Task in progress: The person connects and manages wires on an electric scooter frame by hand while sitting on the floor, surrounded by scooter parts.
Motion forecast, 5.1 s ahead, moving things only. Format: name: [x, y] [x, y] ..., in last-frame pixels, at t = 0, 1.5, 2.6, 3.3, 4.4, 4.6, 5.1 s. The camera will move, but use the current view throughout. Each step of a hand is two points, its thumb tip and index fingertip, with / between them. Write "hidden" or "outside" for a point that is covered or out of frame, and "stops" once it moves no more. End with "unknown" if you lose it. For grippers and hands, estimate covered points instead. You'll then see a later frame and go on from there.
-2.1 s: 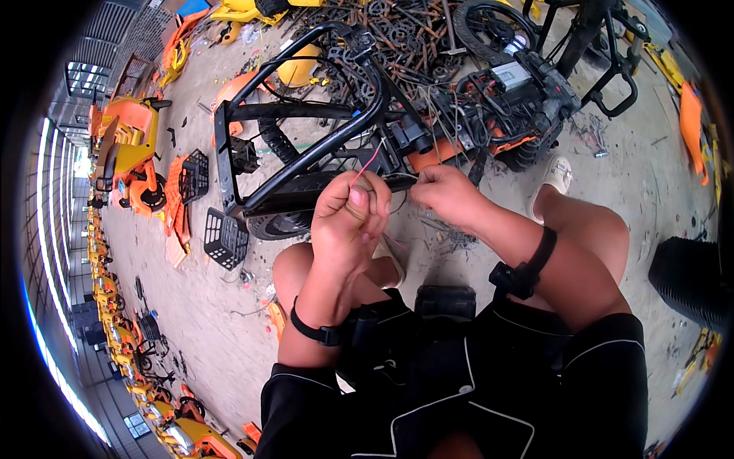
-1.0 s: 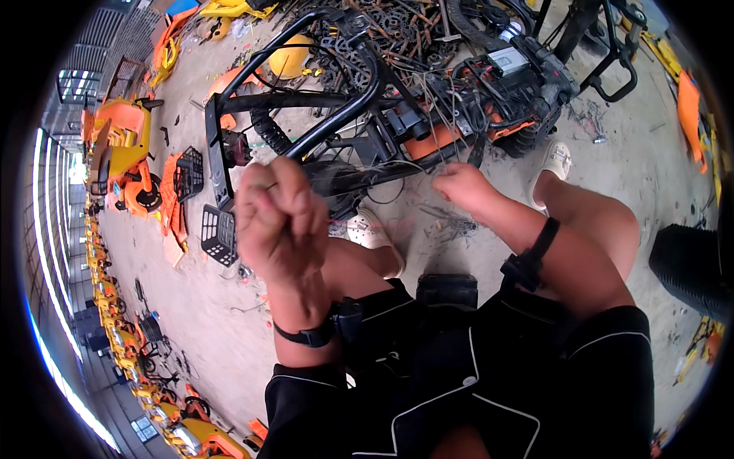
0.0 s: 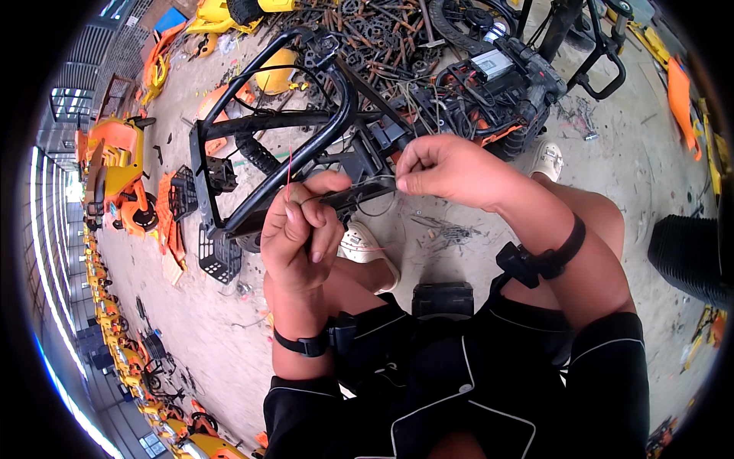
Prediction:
thin red and black wire with grey sheath: [338, 192] [361, 189] [386, 199] [380, 202] [346, 192] [351, 193] [351, 202]
left hand: [284, 205]/[315, 221] [362, 205]/[372, 209] [380, 220]/[387, 234] [379, 221]/[382, 232] [323, 207]/[345, 220] [316, 211]/[339, 222] [307, 217]/[328, 229]
right hand: [404, 187]/[401, 179] [388, 202]/[377, 193] [386, 209]/[387, 205] [377, 208]/[385, 210] [379, 194]/[381, 197] [385, 192]/[387, 195] [402, 192]/[408, 192]

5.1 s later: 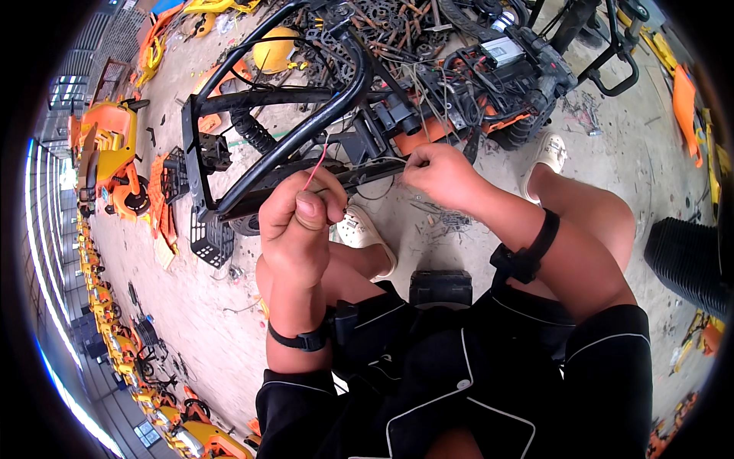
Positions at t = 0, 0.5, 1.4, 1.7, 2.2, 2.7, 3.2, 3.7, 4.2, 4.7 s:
thin red and black wire with grey sheath: [356, 184] [354, 186] [356, 176] [367, 177] [353, 169] [361, 175] [367, 175] [371, 176] [368, 186] [372, 192]
left hand: [311, 198]/[332, 212] [291, 202]/[317, 219] [290, 163]/[319, 187] [309, 162]/[341, 185] [357, 172]/[371, 189] [357, 172]/[371, 193] [348, 165]/[368, 190] [358, 174]/[372, 201] [332, 208]/[369, 222] [330, 225]/[360, 246]
right hand: [407, 176]/[412, 176] [425, 174]/[432, 176] [424, 186]/[425, 180] [407, 132]/[404, 127] [390, 153]/[374, 135] [386, 182]/[372, 172] [386, 178]/[377, 185] [393, 165]/[389, 170] [405, 177]/[405, 186] [404, 195]/[403, 199]

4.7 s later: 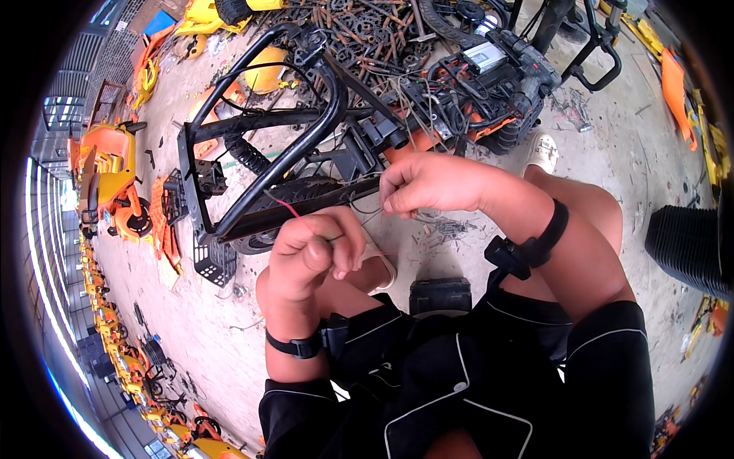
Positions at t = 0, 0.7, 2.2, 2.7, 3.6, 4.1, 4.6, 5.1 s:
thin red and black wire with grey sheath: [356, 210] [377, 216] [331, 207] [328, 206] [335, 199] [340, 196] [339, 205] [346, 198]
left hand: [314, 245]/[345, 262] [385, 229]/[385, 245] [266, 211]/[300, 222] [280, 199]/[309, 221] unknown
right hand: [389, 210]/[389, 214] [382, 216]/[392, 209] [385, 190]/[381, 182] [356, 187]/[340, 190] [371, 199]/[361, 217] [386, 188]/[364, 179] [362, 212]/[343, 204] [369, 203]/[353, 206]

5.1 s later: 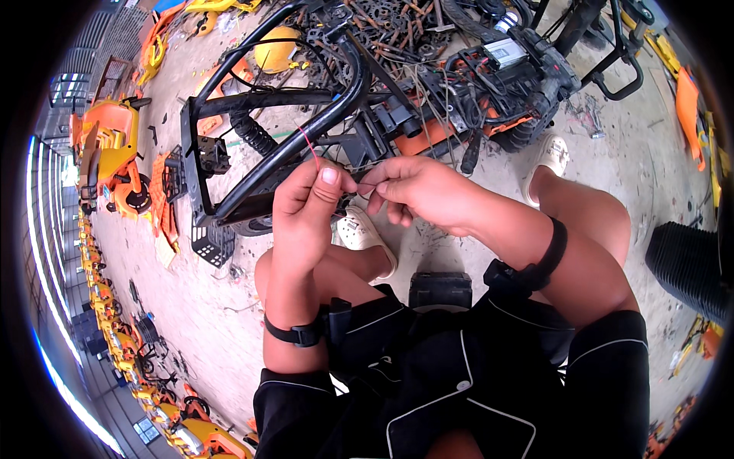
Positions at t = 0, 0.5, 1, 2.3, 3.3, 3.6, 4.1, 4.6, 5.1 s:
thin red and black wire with grey sheath: [358, 185] [356, 193] [359, 199] [389, 220] [352, 195] [346, 196] [343, 195] [332, 200] [326, 200]
left hand: [333, 166]/[349, 184] [320, 167]/[336, 178] [318, 172]/[336, 184] [403, 235]/[392, 243] [317, 195]/[337, 214] [295, 186]/[320, 213] [272, 180]/[300, 207] [229, 192]/[261, 212] [193, 217]/[225, 231]
right hand: [381, 191]/[364, 194] [386, 202]/[378, 212] [387, 210]/[387, 222] [389, 200]/[392, 206] [388, 190]/[395, 198] [392, 189]/[398, 198] [394, 189]/[402, 197] [405, 189]/[416, 195] [419, 186]/[428, 193]

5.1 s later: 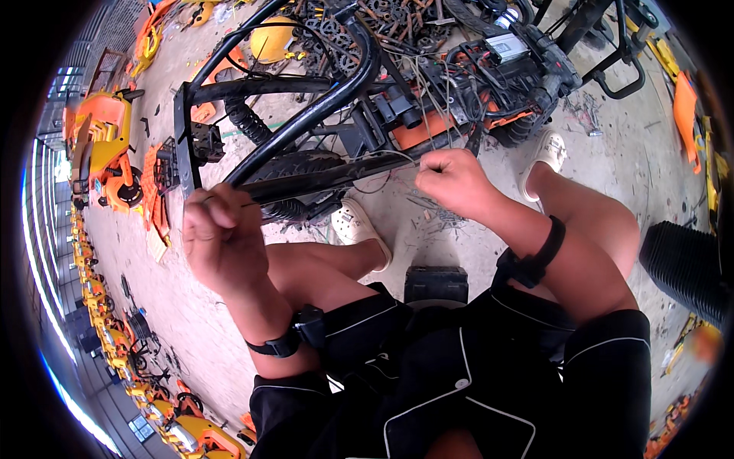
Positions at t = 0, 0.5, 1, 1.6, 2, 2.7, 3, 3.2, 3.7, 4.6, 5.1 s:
thin red and black wire with grey sheath: [327, 188] [317, 191] [313, 198] [304, 223] [295, 211] [339, 185] [352, 182] [357, 181] [362, 189] [349, 161] [355, 163]
left hand: [186, 205]/[220, 220] [165, 229]/[198, 242] [164, 233]/[196, 250] [143, 255]/[169, 267] [146, 254]/[174, 264] [237, 186]/[277, 207] [254, 170]/[291, 192] [255, 167]/[294, 187] [260, 161]/[298, 184] [220, 182]/[257, 193] [236, 174]/[274, 188]
right hand: [422, 177]/[429, 184] [427, 177]/[436, 182] [427, 183]/[434, 190] [433, 188]/[439, 191] [423, 169]/[415, 173] [408, 124]/[388, 145] [420, 116]/[398, 140] [425, 126]/[419, 134] [422, 196]/[410, 161] [470, 86]/[464, 89] [468, 89]/[459, 89]

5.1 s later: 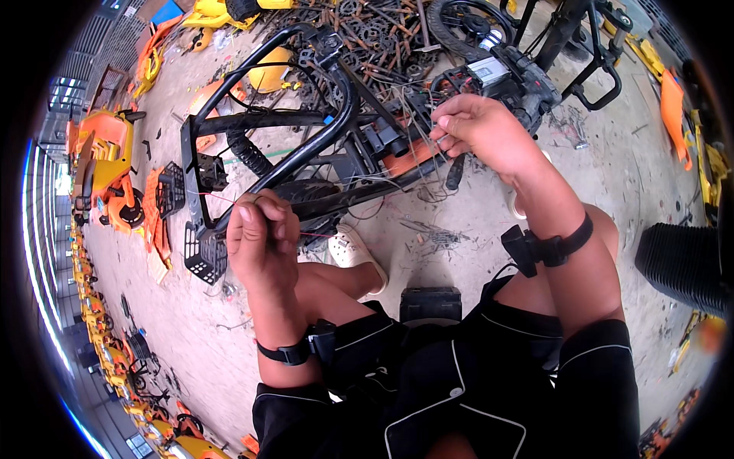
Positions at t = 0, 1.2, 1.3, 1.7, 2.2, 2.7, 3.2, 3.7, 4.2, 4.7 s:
thin red and black wire with grey sheath: [342, 193] [353, 205] [356, 210] [355, 209] [350, 209] [347, 209] [348, 209] [359, 214] [358, 219] [353, 218]
left hand: [240, 203]/[272, 215] [304, 193]/[333, 216] [306, 191]/[336, 215] [300, 187]/[330, 212] [298, 188]/[327, 210] [297, 188]/[327, 210] [301, 190]/[329, 212] [361, 221]/[367, 236] [346, 220]/[357, 232] [306, 183]/[327, 208]
right hand: [443, 119]/[436, 120] [379, 203]/[367, 200] [378, 210]/[363, 212] [381, 211]/[363, 216] [375, 211]/[362, 218] [373, 219]/[363, 222] [373, 213]/[369, 222] [374, 223]/[379, 228] [379, 227]/[383, 233] [376, 218]/[369, 231]

